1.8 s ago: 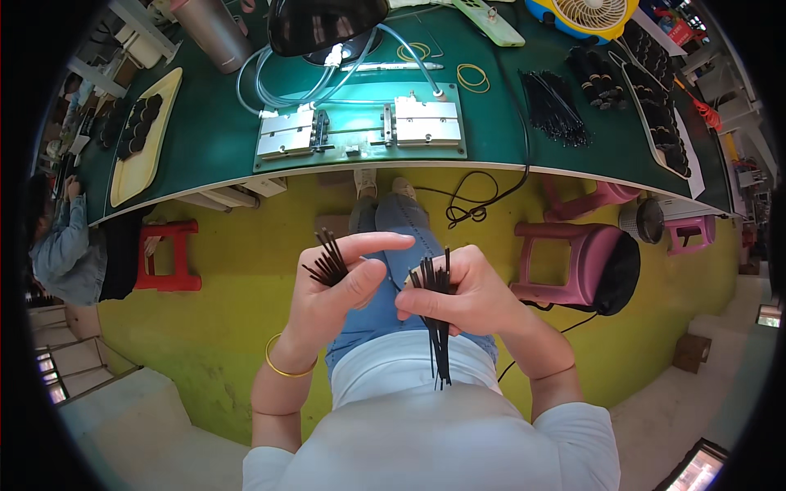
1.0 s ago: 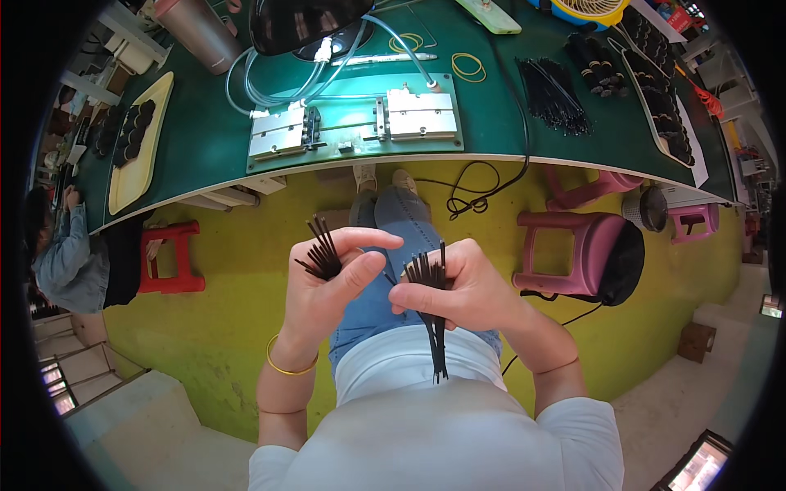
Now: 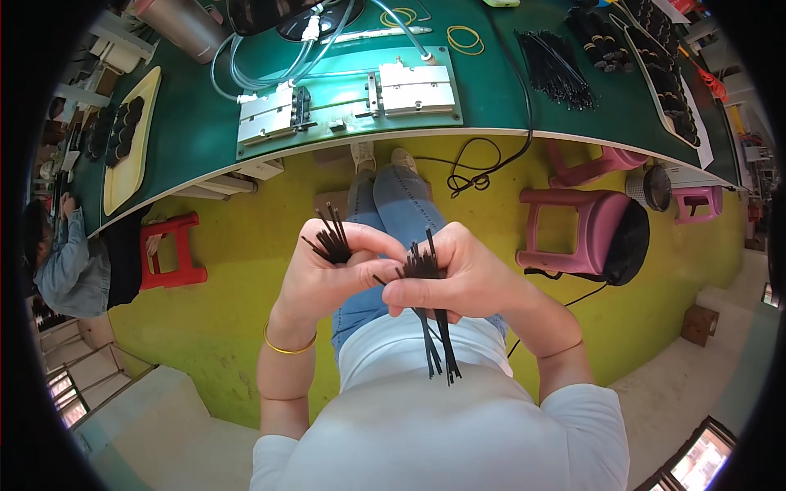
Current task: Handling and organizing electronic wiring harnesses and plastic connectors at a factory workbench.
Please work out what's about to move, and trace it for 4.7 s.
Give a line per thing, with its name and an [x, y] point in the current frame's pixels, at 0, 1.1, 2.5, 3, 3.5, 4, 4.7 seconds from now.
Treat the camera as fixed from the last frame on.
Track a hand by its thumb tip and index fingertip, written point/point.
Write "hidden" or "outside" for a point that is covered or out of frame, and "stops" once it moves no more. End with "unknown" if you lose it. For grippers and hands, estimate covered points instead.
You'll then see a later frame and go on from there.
bundle of thin black wires: [333, 243] [311, 264] [330, 260] [312, 271] [316, 275] [309, 269] [418, 296]
thick bundle of black wires: [431, 295] [442, 300] [441, 300] [439, 301] [440, 302] [509, 161] [545, 68]
left hand: [387, 265]/[391, 255] [385, 267]/[376, 254] [383, 274]/[381, 271] [378, 271]/[368, 265] [379, 276]/[369, 268] [379, 276]/[367, 260] [434, 291]/[446, 297]
right hand: [390, 294]/[396, 303] [399, 267]/[405, 295] [389, 274]/[395, 291] [395, 281]/[403, 298] [398, 285]/[407, 300] unknown

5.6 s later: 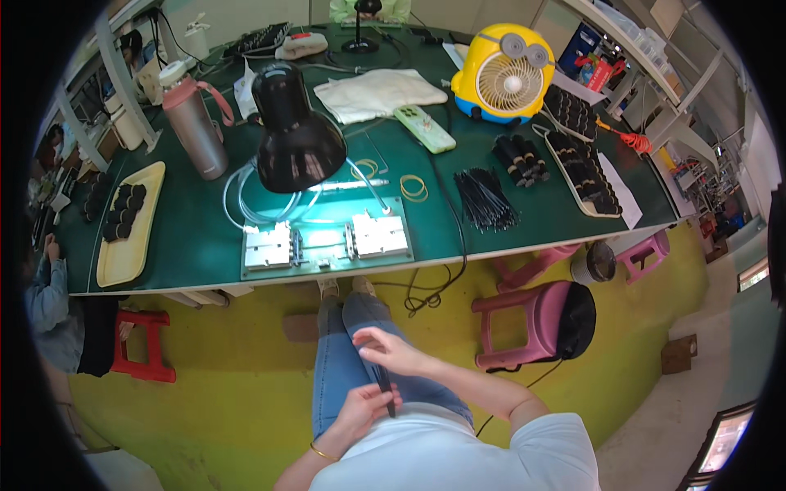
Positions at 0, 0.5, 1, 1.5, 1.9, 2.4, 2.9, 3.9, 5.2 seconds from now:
bundle of thin black wires: [383, 383] [350, 337] [332, 305] [332, 301] [331, 300] [326, 296] [331, 304] [328, 301] [337, 314]
left hand: [389, 393]/[393, 387] [361, 348]/[365, 348] [343, 318]/[346, 310] [346, 313]/[347, 304] [343, 311]/[344, 303] unknown
right hand: [361, 351]/[355, 348] [346, 329]/[349, 327] [333, 288]/[331, 295] [334, 276]/[331, 289] [332, 273]/[327, 283] [332, 268]/[327, 280] [330, 273]/[329, 285] [335, 268]/[329, 279] [330, 279]/[328, 287]

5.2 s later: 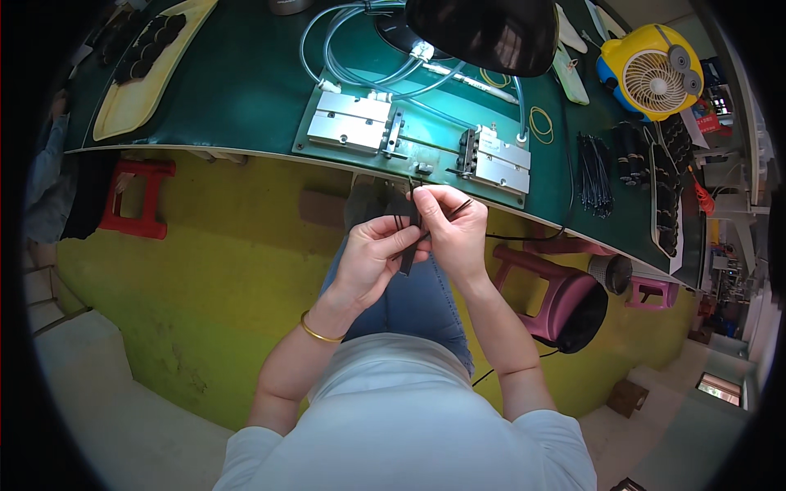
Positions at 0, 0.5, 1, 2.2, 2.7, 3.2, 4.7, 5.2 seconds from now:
bundle of thin black wires: [409, 236] [413, 236] [411, 230] [411, 217] [413, 258] [380, 275] [421, 322] [421, 333]
few thin black wires: [447, 217] [452, 219] [453, 222] [453, 205] [488, 257] [583, 153] hidden hidden
left hand: [412, 229]/[419, 226] [411, 224]/[421, 224] [417, 229]/[429, 230] [415, 222]/[419, 216] [414, 273]/[421, 270] [389, 280]/[398, 274] [430, 321]/[441, 317] [430, 326]/[439, 322]
right hand: [421, 191]/[411, 198] [423, 192]/[417, 196] [425, 198]/[419, 199] [427, 180]/[413, 188] [491, 217]/[470, 218] [591, 141]/[598, 147] [475, 277]/[468, 267] [411, 304]/[401, 294]

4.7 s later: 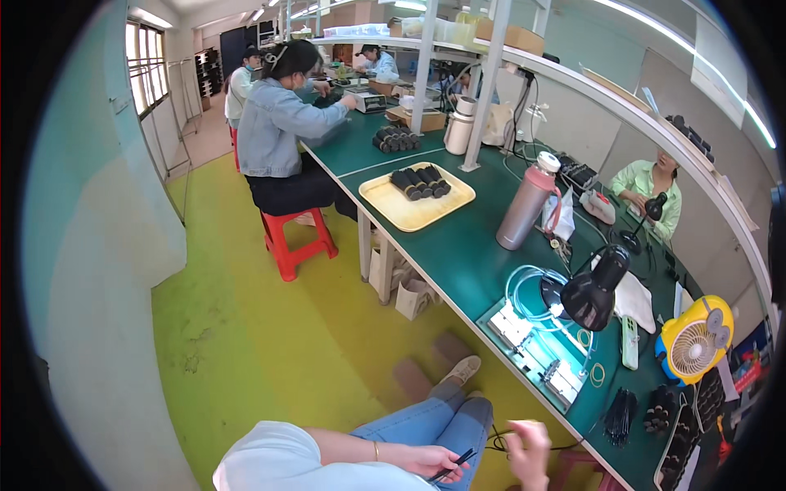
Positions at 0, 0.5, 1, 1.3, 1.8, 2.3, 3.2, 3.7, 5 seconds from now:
bundle of thin black wires: [452, 465] [445, 473] [433, 426] [432, 427] [427, 422] [426, 418] [426, 421] [424, 420] [460, 413]
left hand: [460, 467]/[468, 469] [456, 471]/[463, 473] [435, 427]/[444, 427] [436, 426]/[444, 427] [427, 423]/[434, 422] [427, 420]/[434, 419] [426, 420]/[433, 418] [424, 421]/[431, 421] [470, 428]/[477, 422]
right hand: [519, 435]/[520, 427] [463, 443]/[459, 437] [480, 482]/[481, 480] [471, 487]/[472, 485] outside outside outside outside [486, 430]/[494, 406]

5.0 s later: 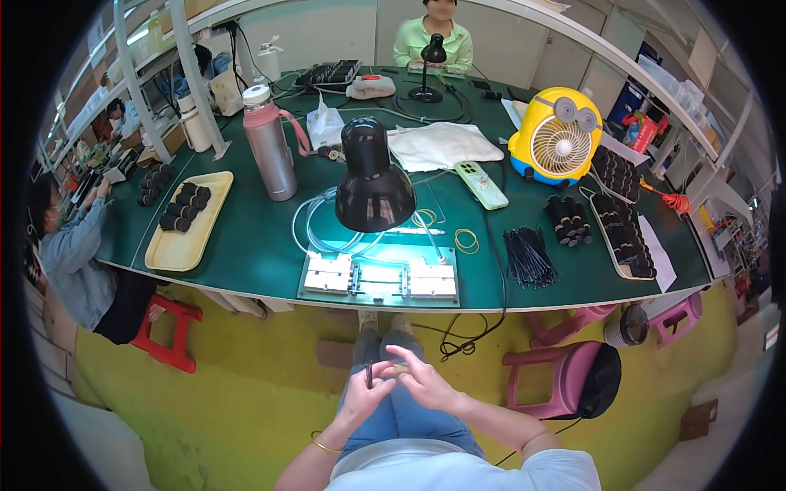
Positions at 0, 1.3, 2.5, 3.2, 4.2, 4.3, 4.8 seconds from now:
bundle of thin black wires: [370, 377] [383, 376] [416, 432] [388, 347] [381, 328] stops
left hand: [391, 382]/[393, 370] [398, 370]/[404, 366] [421, 419]/[429, 416] [390, 353]/[392, 348] [383, 333]/[384, 325] stops
right hand: [405, 374]/[391, 348] [418, 378]/[406, 333] [397, 395]/[388, 386] [387, 329]/[383, 333] [386, 302]/[377, 310] stops

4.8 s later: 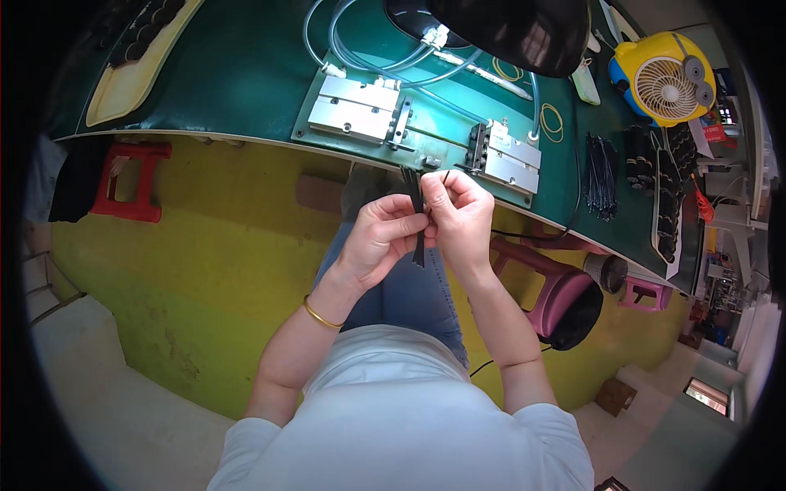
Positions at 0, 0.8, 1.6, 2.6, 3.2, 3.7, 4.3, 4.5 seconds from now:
bundle of thin black wires: [416, 209] [414, 208] [415, 209] [420, 214] [414, 224] [414, 221] [418, 222] [424, 224]
left hand: [419, 217]/[423, 205] [415, 213]/[422, 206] [416, 215]/[422, 205] [422, 216]/[425, 208] [413, 227]/[416, 220] [417, 227]/[420, 219] [421, 235]/[422, 225] [427, 237]/[428, 227]
right hand: [430, 176]/[418, 184] [430, 178]/[416, 182] [434, 173]/[418, 179] [442, 171]/[426, 194] [448, 184]/[419, 192] [424, 184]/[415, 187] [429, 187]/[420, 188] [435, 188]/[424, 190]

